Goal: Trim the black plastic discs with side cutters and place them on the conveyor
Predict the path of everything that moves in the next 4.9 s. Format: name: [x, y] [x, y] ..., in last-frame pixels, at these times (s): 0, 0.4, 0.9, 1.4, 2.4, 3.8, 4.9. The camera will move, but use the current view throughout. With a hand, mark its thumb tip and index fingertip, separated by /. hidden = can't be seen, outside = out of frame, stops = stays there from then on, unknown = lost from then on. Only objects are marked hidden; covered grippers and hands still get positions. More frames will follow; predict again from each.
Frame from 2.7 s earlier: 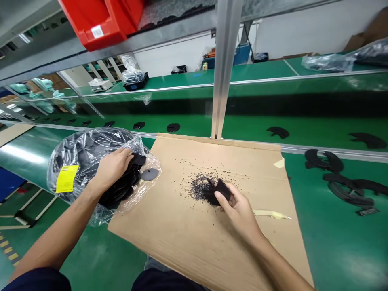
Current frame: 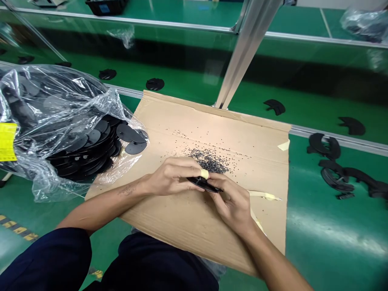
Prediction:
side cutters with pale yellow handles: [258, 199] [258, 199] [258, 199] [255, 196] [250, 191] [226, 186] [227, 190]
black plastic disc: [204, 184] [205, 184] [203, 182] [193, 184] [190, 178] [197, 174] [203, 168]
left hand: [202, 183]/[210, 178] [203, 185]/[209, 179] [206, 186]/[212, 174] [195, 177]/[209, 182] [204, 181]/[209, 173] [204, 180]/[207, 172] [200, 169]/[200, 161]
right hand: [210, 186]/[205, 185] [210, 186]/[205, 186] [207, 185]/[205, 182] [213, 185]/[208, 185] [248, 193]/[245, 179] [219, 186]/[219, 170] [219, 188]/[217, 176]

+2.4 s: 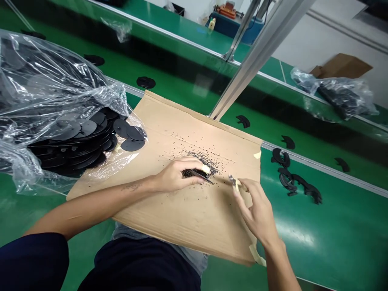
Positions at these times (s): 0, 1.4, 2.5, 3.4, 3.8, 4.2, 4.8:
side cutters with pale yellow handles: [236, 188] [219, 184] [220, 187] [221, 184] [219, 184] [220, 182] [225, 192]
black plastic disc: [198, 175] [200, 172] [203, 168] [206, 176] [206, 178] [206, 177] [192, 93]
left hand: [205, 179]/[210, 172] [204, 178]/[207, 172] [200, 169]/[201, 161] [196, 169]/[208, 169] [197, 173]/[210, 171] [199, 175]/[208, 171] [196, 93]/[195, 93]
right hand: [235, 190]/[234, 178] [213, 183]/[216, 170] [215, 185]/[213, 175] [217, 183]/[221, 170] [216, 183]/[219, 169] [218, 182]/[220, 171] [226, 194]/[227, 183]

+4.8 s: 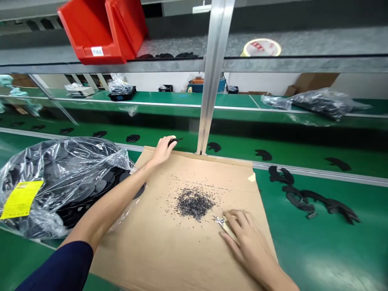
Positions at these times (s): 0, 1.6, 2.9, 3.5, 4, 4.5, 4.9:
side cutters with pale yellow handles: [226, 227] [235, 220] stops
black plastic disc: [174, 141] [154, 144] stops
black plastic disc: hidden [137, 182] [194, 216] [193, 217] [191, 214] [189, 215] [189, 217]
left hand: [175, 142]/[176, 141] [134, 181]/[139, 176] [192, 213]/[193, 200] [193, 214]/[194, 202] [193, 215]/[193, 199] [192, 218]/[195, 206] [190, 219]/[193, 208]
right hand: [222, 228]/[221, 214] [245, 133]/[236, 137] [193, 220]/[196, 217] [195, 215]/[198, 221] [197, 215]/[193, 216] [197, 220]/[191, 213] [197, 220]/[189, 213]

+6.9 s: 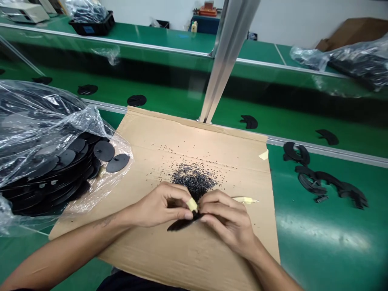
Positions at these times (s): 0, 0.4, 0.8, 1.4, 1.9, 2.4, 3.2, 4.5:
side cutters with pale yellow handles: [244, 200] [244, 200] [244, 200] [235, 209] [212, 191] [212, 201] [213, 196] [215, 201]
black plastic disc: [185, 221] [190, 204] [191, 205] [189, 188] [181, 185] [184, 192] [183, 191] [190, 195]
left hand: [195, 215]/[196, 216] [199, 211]/[200, 201] [196, 207]/[201, 200] [190, 187]/[192, 177] [187, 186]/[189, 177] [191, 198]/[193, 187] [190, 198]/[192, 186] [181, 190]/[193, 186]
right hand: [201, 215]/[197, 214] [206, 208]/[202, 208] [206, 211]/[201, 207] [233, 213]/[232, 192] [210, 193]/[208, 179] [208, 202]/[208, 185] [207, 198]/[207, 184] [210, 200]/[209, 183]

